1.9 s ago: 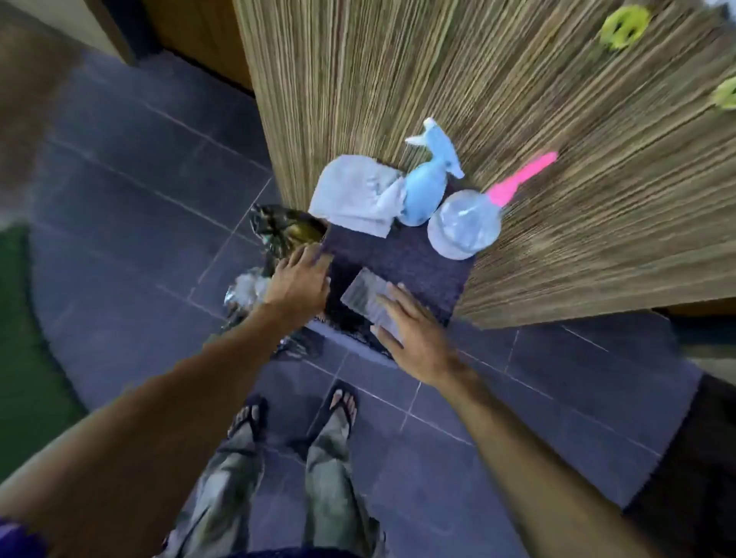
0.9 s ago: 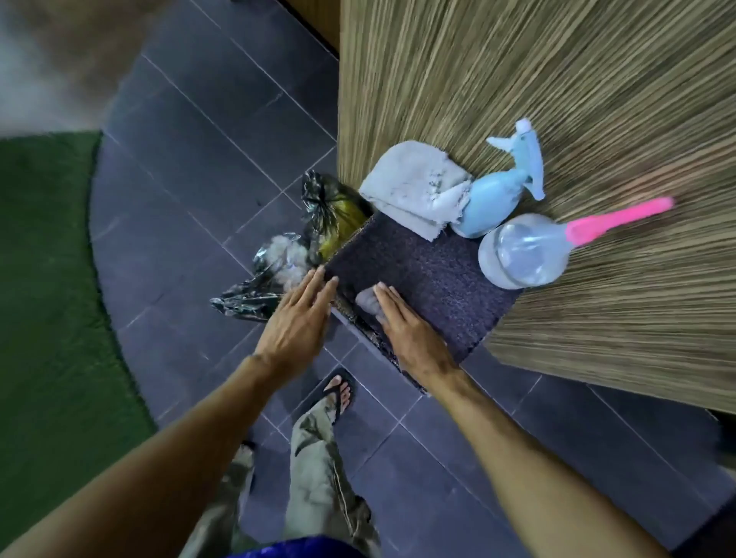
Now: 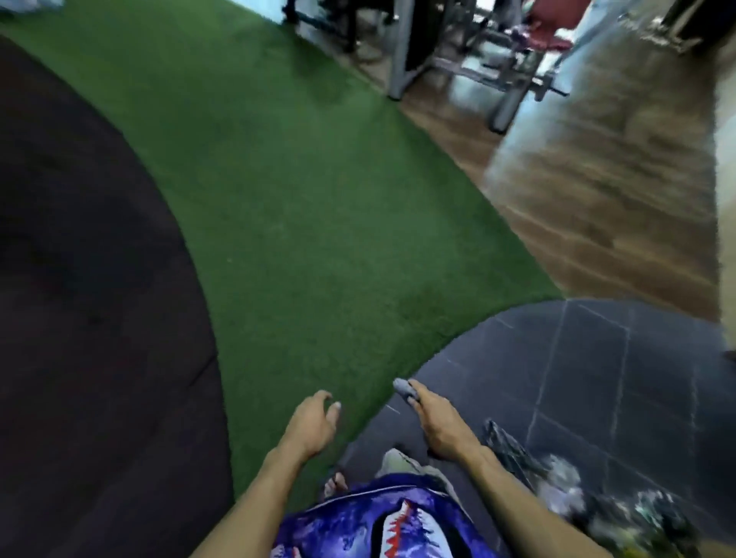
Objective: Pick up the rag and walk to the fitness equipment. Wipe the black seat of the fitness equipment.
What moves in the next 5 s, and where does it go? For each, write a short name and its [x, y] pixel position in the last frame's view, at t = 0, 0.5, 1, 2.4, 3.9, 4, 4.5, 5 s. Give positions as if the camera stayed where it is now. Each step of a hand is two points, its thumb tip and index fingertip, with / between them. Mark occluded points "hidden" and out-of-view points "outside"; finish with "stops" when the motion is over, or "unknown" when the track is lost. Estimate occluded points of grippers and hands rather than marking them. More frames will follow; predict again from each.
small folded gray rag: [404, 389] [253, 258] [150, 161] outside outside outside outside outside
left hand: [335, 407]/[328, 402] [212, 280]/[212, 289] [124, 179]/[132, 190] outside outside outside outside outside
right hand: [408, 398]/[400, 381] [260, 258]/[259, 256] [151, 158]/[152, 163] outside outside outside outside outside

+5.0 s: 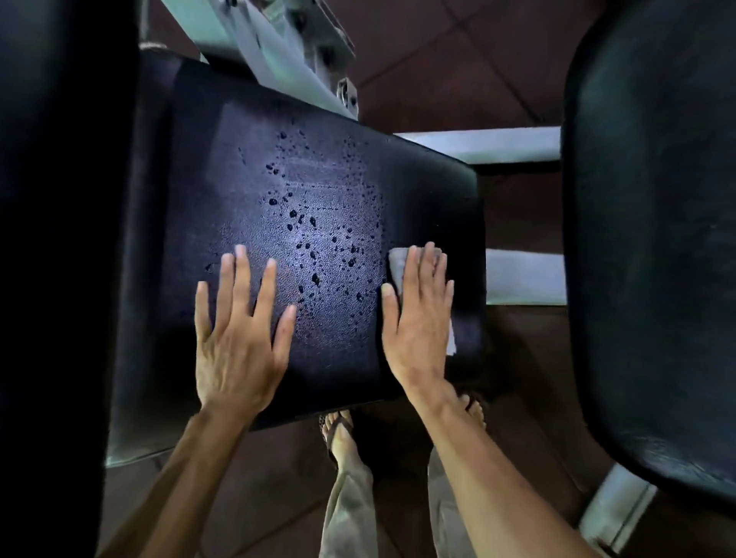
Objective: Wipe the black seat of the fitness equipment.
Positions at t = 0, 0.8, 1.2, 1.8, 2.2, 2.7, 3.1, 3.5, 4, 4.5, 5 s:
small folded gray rag: [416, 293] [353, 260] [450, 200] [433, 240] [344, 261] [287, 174] [331, 138] [356, 210] [369, 295] [355, 343] [343, 281]
right hand: [393, 284]/[420, 249] [331, 266]/[342, 222] [436, 179]/[455, 164] [416, 230]/[434, 201] [334, 281]/[320, 239] [267, 189]/[256, 145] [302, 131]/[309, 94] [339, 222]/[333, 184] [353, 310]/[346, 269] [338, 361]/[330, 319] [335, 279]/[344, 240]

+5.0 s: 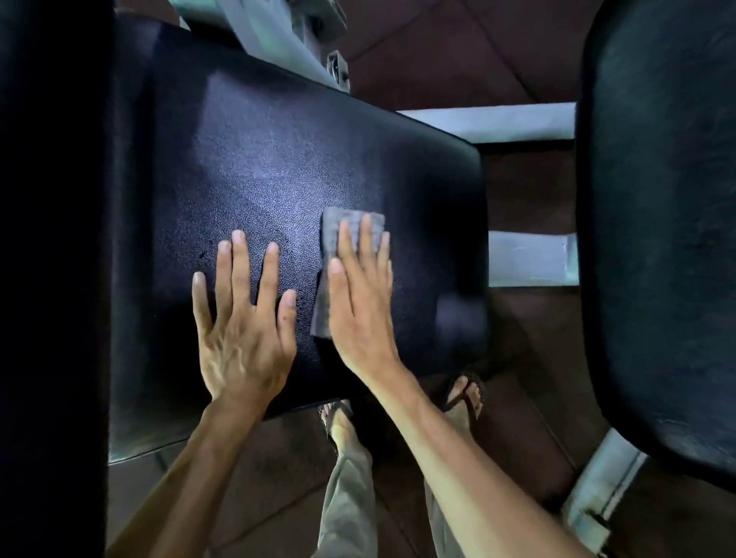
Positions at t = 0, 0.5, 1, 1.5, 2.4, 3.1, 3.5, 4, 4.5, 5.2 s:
small folded gray rag: [345, 267] [344, 272] [257, 229] [253, 234] [379, 305] [434, 325] [389, 244] [374, 164] [400, 162] [387, 297]
left hand: [284, 294]/[263, 248] [383, 274]/[372, 230] [298, 211]/[269, 167] [294, 216]/[267, 174] [412, 311]/[405, 263] [306, 281]/[280, 236] [306, 281]/[279, 234] [307, 282]/[282, 234] [306, 283]/[283, 237] [322, 299]/[301, 260]
right hand: [337, 264]/[345, 224] [434, 270]/[452, 235] [433, 271]/[454, 237] [435, 272]/[455, 238] [451, 273]/[459, 241] [421, 322]/[448, 290] [365, 246]/[387, 203] [350, 163]/[371, 125] [376, 156]/[403, 122] [396, 311]/[402, 271]

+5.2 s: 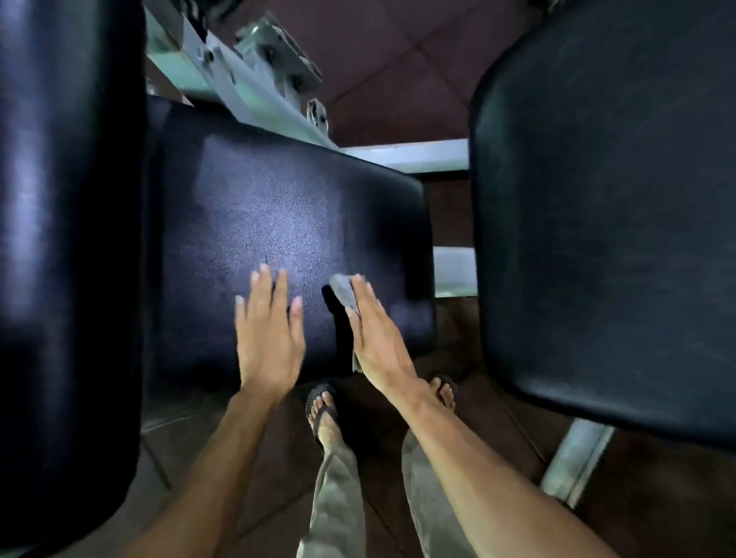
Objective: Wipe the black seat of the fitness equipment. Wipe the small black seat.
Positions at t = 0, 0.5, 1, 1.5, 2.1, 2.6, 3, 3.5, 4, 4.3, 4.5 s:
small folded gray rag: [345, 299] outside outside outside outside outside outside outside outside outside outside
left hand: [294, 301]/[278, 273] outside/[424, 557] outside outside outside outside outside outside outside outside outside
right hand: [351, 309]/[357, 279] outside/[508, 552] outside outside outside outside outside outside outside outside outside

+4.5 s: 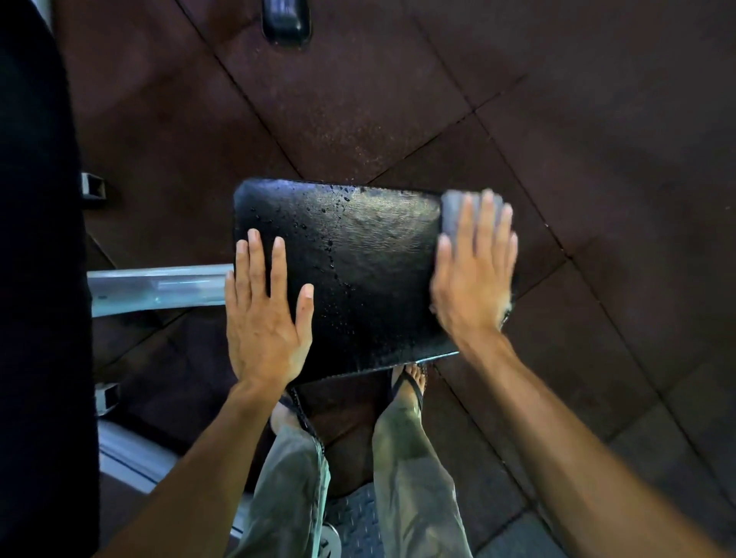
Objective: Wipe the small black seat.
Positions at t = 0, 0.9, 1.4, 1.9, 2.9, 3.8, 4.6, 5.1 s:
small folded gray rag: [473, 247] [367, 287] [349, 313] [352, 302] [365, 254] [386, 300] [387, 285] [401, 288]
left hand: [304, 288]/[273, 244] [303, 287]/[273, 244] [367, 307]/[347, 261] [374, 299]/[353, 249] [385, 247]/[365, 201] [345, 270]/[322, 226] [314, 272]/[290, 230] [320, 273]/[290, 231]
right hand: [449, 240]/[472, 201] [359, 289]/[371, 243] [445, 247]/[462, 207] [445, 247]/[464, 205] [446, 249]/[466, 207] [439, 244]/[457, 205] [363, 280]/[374, 231] [380, 281]/[389, 234]

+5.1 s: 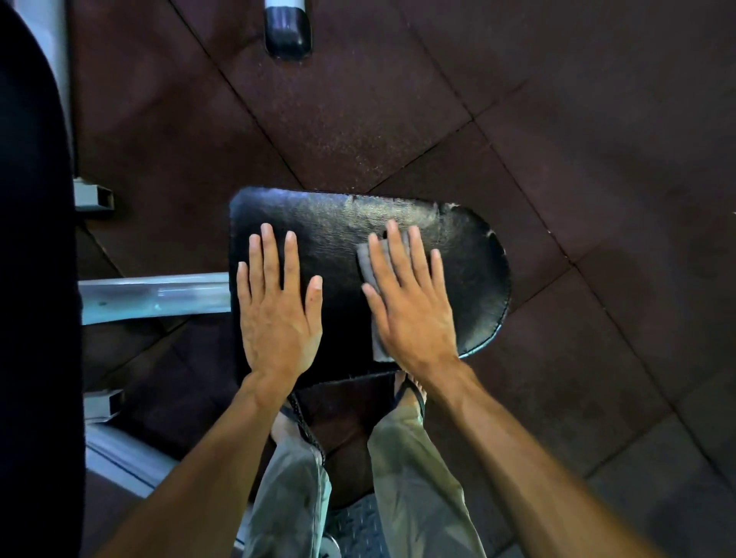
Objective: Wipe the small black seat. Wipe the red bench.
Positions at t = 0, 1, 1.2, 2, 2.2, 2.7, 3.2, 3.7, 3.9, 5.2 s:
small folded gray rag: [391, 295] outside outside outside outside outside outside outside outside outside
left hand: [313, 280]/[283, 239] outside/[457, 547] outside outside outside outside outside outside outside outside
right hand: [371, 288]/[381, 241] outside outside outside outside outside outside outside outside outside

